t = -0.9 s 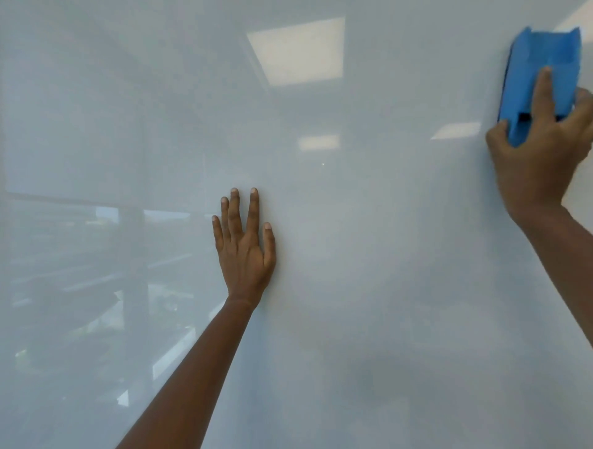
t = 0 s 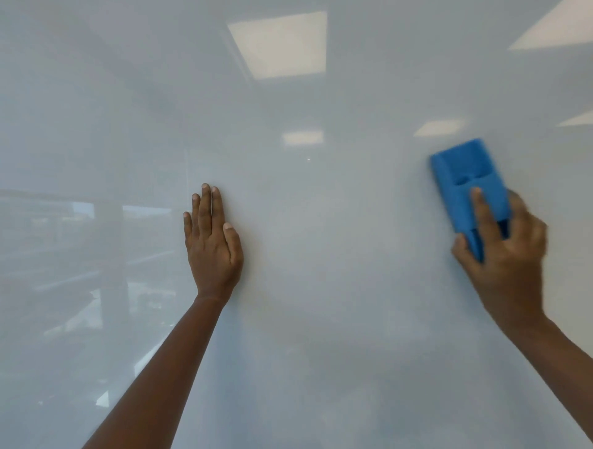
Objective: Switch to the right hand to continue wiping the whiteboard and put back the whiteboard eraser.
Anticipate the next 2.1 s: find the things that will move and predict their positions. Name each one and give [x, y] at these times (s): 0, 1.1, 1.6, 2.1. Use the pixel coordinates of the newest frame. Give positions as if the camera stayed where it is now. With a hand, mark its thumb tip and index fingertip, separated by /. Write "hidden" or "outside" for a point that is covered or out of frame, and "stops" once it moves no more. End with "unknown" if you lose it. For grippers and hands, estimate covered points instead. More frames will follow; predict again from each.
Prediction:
blue whiteboard eraser: [472, 196] [435, 340] [371, 410] outside
left hand: [222, 223]/[209, 189] [226, 227]/[210, 195] [227, 230]/[211, 197] [234, 284]/[225, 248]
right hand: [470, 228]/[483, 189] [443, 372]/[443, 338] outside/[372, 407] outside

